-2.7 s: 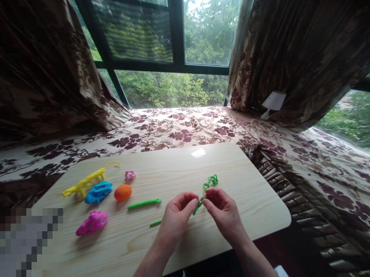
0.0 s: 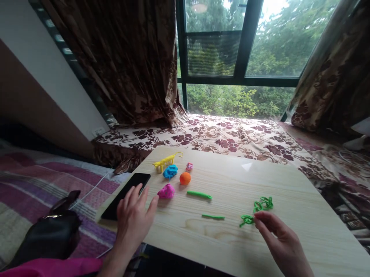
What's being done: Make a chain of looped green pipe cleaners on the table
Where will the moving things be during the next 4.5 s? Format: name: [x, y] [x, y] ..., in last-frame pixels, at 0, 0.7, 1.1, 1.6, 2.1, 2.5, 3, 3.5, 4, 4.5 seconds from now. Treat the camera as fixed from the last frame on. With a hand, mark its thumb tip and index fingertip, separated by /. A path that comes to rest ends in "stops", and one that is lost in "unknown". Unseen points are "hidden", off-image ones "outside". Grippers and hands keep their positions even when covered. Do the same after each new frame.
green looped chain: [260, 207] [262, 209] [263, 204] [262, 203] [238, 198] [254, 206] [254, 206] [254, 206] [237, 196] [274, 188]
short thin green strip: [213, 218] [213, 218] [213, 218] [213, 218] [213, 218] [228, 217] [269, 220] [274, 206] [294, 207] [310, 213]
left hand: [157, 198]/[153, 186] [235, 225]/[239, 214] [257, 221]/[265, 215] [256, 214]/[257, 219] [216, 204]/[218, 201] [220, 216]/[221, 220] [241, 204]/[243, 204] [248, 201]/[245, 204] [283, 195]/[277, 198] [285, 174]/[283, 173]
right hand: [257, 222]/[256, 217] [259, 225]/[259, 218] [265, 218]/[264, 219] [260, 224]/[259, 221] [252, 203]/[247, 195] [249, 230]/[243, 216] [281, 227]/[275, 222] [281, 209]/[275, 207] [305, 212]/[299, 210] [324, 218]/[313, 215]

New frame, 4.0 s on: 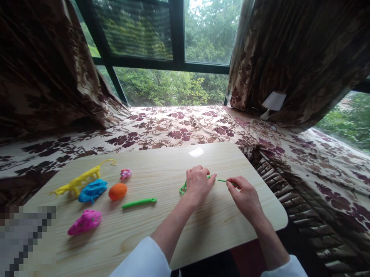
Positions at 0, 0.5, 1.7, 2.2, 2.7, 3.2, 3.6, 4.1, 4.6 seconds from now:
green looped chain: [184, 189] [204, 172] [186, 191] [186, 186] [184, 182] [191, 177] [182, 182] [181, 181] [176, 174]
short thin green strip: [223, 181] [225, 186] [199, 186] [200, 177] [201, 165] [198, 177] [190, 169] [183, 159] [179, 161]
left hand: [214, 175]/[212, 178] [196, 160]/[199, 159] [182, 174]/[186, 172] [181, 176]/[189, 167] [186, 164]/[189, 154] [176, 161]/[178, 155] [180, 170]/[183, 162] [176, 164]/[181, 154] [173, 162]/[179, 161]
right hand: [229, 183]/[227, 182] [232, 188]/[226, 187] [194, 185]/[190, 182] [193, 178]/[189, 176] [196, 171]/[199, 152] [197, 182]/[196, 169] [193, 175]/[189, 166] [189, 162]/[185, 160] [187, 164]/[182, 161]

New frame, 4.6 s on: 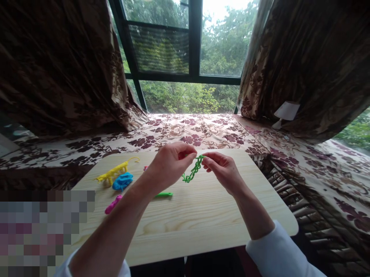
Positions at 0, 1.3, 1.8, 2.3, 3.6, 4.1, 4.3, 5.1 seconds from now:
green looped chain: [193, 170] [198, 184] [201, 188] [197, 188] stops
short thin green strip: [200, 157] [203, 207] [200, 211] [192, 211] stops
left hand: [197, 156]/[200, 156] [198, 209]/[203, 202] [194, 211]/[196, 211] [187, 216]/[191, 213] [192, 211]/[191, 203] [190, 212]/[194, 204] [189, 211]/[193, 203] [191, 213]/[193, 210]
right hand: [206, 160]/[201, 158] [210, 210]/[204, 206] [207, 216]/[200, 211] [201, 214]/[194, 210] [196, 212]/[195, 209] [197, 211]/[195, 209] [198, 212]/[192, 209] [197, 214]/[190, 209]

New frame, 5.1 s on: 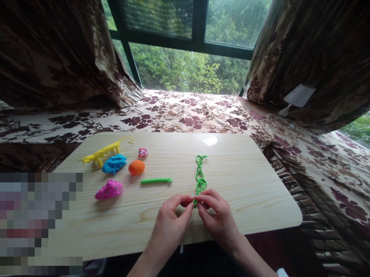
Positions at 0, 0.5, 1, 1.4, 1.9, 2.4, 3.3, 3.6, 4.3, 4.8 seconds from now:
green looped chain: [200, 178] [200, 178] [199, 178] [199, 182] [196, 183] [208, 166] stops
short thin green strip: [195, 202] [196, 203] [195, 202] [190, 206] [186, 211] hidden hidden hidden hidden hidden
thick green clay rod: [157, 181] [157, 181] [157, 181] [157, 181] [157, 181] [157, 181] [179, 189] [163, 208] [160, 202] [155, 223]
left hand: [193, 204]/[195, 200] [194, 205]/[196, 203] [193, 203]/[195, 201] [181, 212]/[185, 202] [181, 216]/[187, 210] [168, 173]/[173, 163] [188, 199]/[183, 179] [190, 230]/[188, 201] [163, 211]/[156, 184] [104, 235]/[106, 208]
right hand: [200, 205]/[193, 200] [199, 206]/[195, 209] [200, 206]/[197, 206] [199, 211]/[190, 208] [207, 169]/[194, 164] [230, 165]/[226, 158] [221, 205]/[213, 201] [228, 208]/[220, 201] [187, 206]/[173, 197] [143, 245]/[143, 210]

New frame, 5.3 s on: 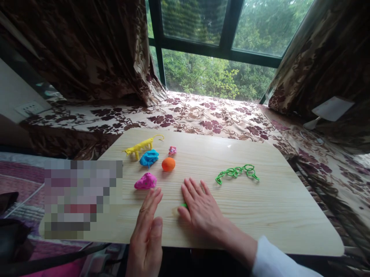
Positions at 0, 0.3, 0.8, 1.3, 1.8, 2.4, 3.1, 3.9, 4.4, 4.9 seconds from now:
thick green clay rod: [186, 205] [197, 222] [195, 220] [205, 217] [215, 214] [217, 219] [214, 205] [215, 204] [213, 217] [211, 211]
left hand: [160, 219]/[161, 196] [157, 223]/[159, 200] [158, 224]/[161, 200] [186, 223]/[192, 208] [198, 216]/[202, 195] [212, 258]/[211, 216] [207, 231]/[202, 198] [203, 227]/[197, 196] [208, 257]/[207, 217] [209, 247]/[207, 209]
right hand: [180, 210]/[181, 187] [178, 242]/[176, 208] [177, 244]/[176, 209] [219, 218]/[208, 204] [227, 220]/[215, 203] [221, 260]/[215, 221] [221, 237]/[217, 206] [225, 229]/[222, 200] [219, 249]/[208, 221] [212, 238]/[207, 208]

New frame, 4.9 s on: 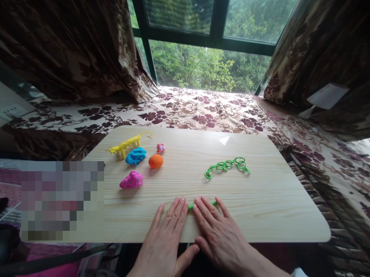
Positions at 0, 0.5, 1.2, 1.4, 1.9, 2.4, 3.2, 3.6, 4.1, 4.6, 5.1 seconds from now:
thick green clay rod: [191, 206] [190, 198] [193, 204] [193, 198] [195, 208] [196, 203] [195, 195] [197, 196] [196, 198] [200, 210] [202, 209]
left hand: [194, 241]/[192, 203] [194, 233]/[191, 199] [200, 235]/[196, 200] [198, 231]/[195, 197] [199, 248]/[199, 209] [200, 241]/[199, 205] [191, 230]/[191, 197] [191, 224]/[192, 194] [185, 228]/[186, 197] [184, 241]/[187, 206] [182, 245]/[184, 209]
right hand: [197, 232]/[192, 203] [198, 223]/[194, 197] [200, 226]/[193, 199] [199, 222]/[194, 197] [201, 234]/[194, 206] [201, 228]/[196, 200] [207, 223]/[203, 195] [210, 220]/[207, 194] [216, 225]/[212, 197] [224, 246]/[217, 209] [226, 241]/[222, 208]

